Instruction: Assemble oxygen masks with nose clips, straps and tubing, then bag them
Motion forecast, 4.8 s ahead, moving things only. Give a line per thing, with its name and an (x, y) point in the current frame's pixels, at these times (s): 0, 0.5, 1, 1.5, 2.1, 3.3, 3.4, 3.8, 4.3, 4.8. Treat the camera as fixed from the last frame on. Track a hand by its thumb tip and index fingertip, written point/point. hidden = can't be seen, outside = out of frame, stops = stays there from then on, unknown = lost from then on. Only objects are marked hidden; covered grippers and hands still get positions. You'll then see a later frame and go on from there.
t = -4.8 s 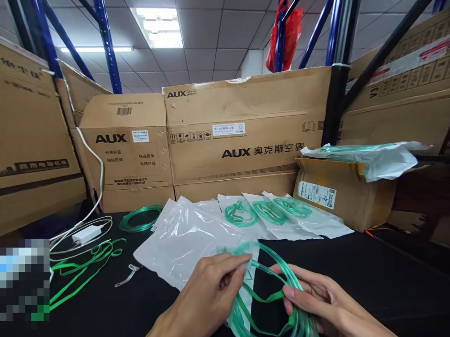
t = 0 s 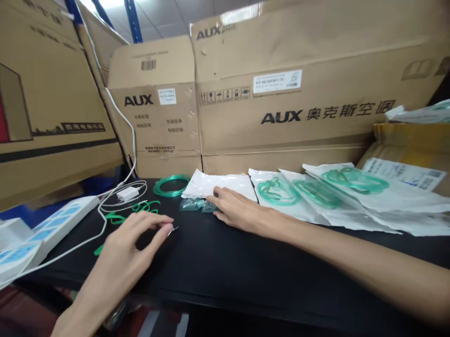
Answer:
translucent green oxygen mask: (210, 205) (253, 257) (263, 233) (261, 250) (259, 252) (279, 284) (278, 283) (288, 285) (281, 274) (282, 281)
metal nose clip: hidden (170, 229) (236, 220) (238, 231) (236, 234) (268, 266) (269, 267) (278, 277) (281, 291) (281, 302)
right hand: (214, 214)/(208, 205) (252, 265)/(234, 242) (257, 230)/(246, 226) (249, 230)/(244, 240) (246, 232)/(238, 240) (278, 275)/(267, 260) (281, 273)/(272, 266) (302, 283)/(301, 282) (297, 289)/(298, 299) (296, 302)/(295, 309)

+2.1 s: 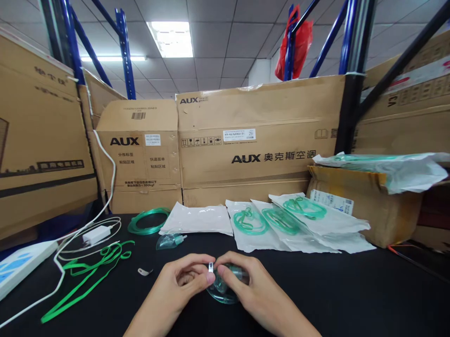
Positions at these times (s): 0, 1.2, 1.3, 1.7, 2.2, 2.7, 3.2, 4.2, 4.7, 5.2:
translucent green oxygen mask: (227, 283) (242, 312) (241, 312) (249, 312) (242, 301) (243, 308) (231, 298) (236, 307) (236, 299) (235, 299)
metal nose clip: (211, 269) (237, 299) (238, 300) (244, 307) (246, 321) (247, 333) (227, 292) (234, 313) (230, 293) (230, 293)
left hand: (215, 271)/(215, 260) (231, 289)/(227, 306) (231, 291)/(227, 307) (249, 327)/(244, 307) (244, 334)/(243, 324) outside/(250, 332) (226, 292)/(219, 305) (240, 325)/(233, 314) (226, 297)/(228, 298) (232, 302)/(230, 294)
right hand: (216, 265)/(210, 274) (238, 302)/(233, 290) (240, 299)/(237, 295) (252, 303)/(255, 305) (253, 313)/(252, 321) (253, 325)/(252, 333) unknown

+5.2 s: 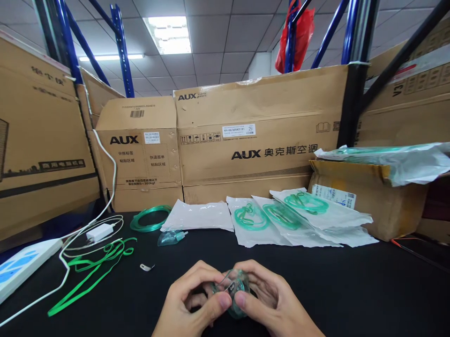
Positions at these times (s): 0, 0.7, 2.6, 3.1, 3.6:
translucent green oxygen mask: (235, 292) (236, 293) (235, 297) (235, 299) (234, 301)
metal nose clip: (229, 286) (230, 287) (232, 299) stops
right hand: (234, 298)/(229, 282) (231, 296)/(228, 279) (238, 304)/(241, 294) unknown

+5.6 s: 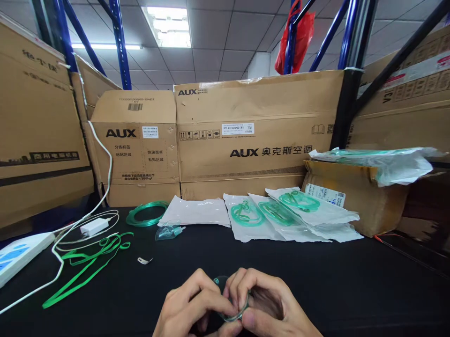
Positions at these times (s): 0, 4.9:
metal nose clip: (235, 316) (224, 322)
left hand: (238, 321)/(235, 313) (226, 317)/(225, 319)

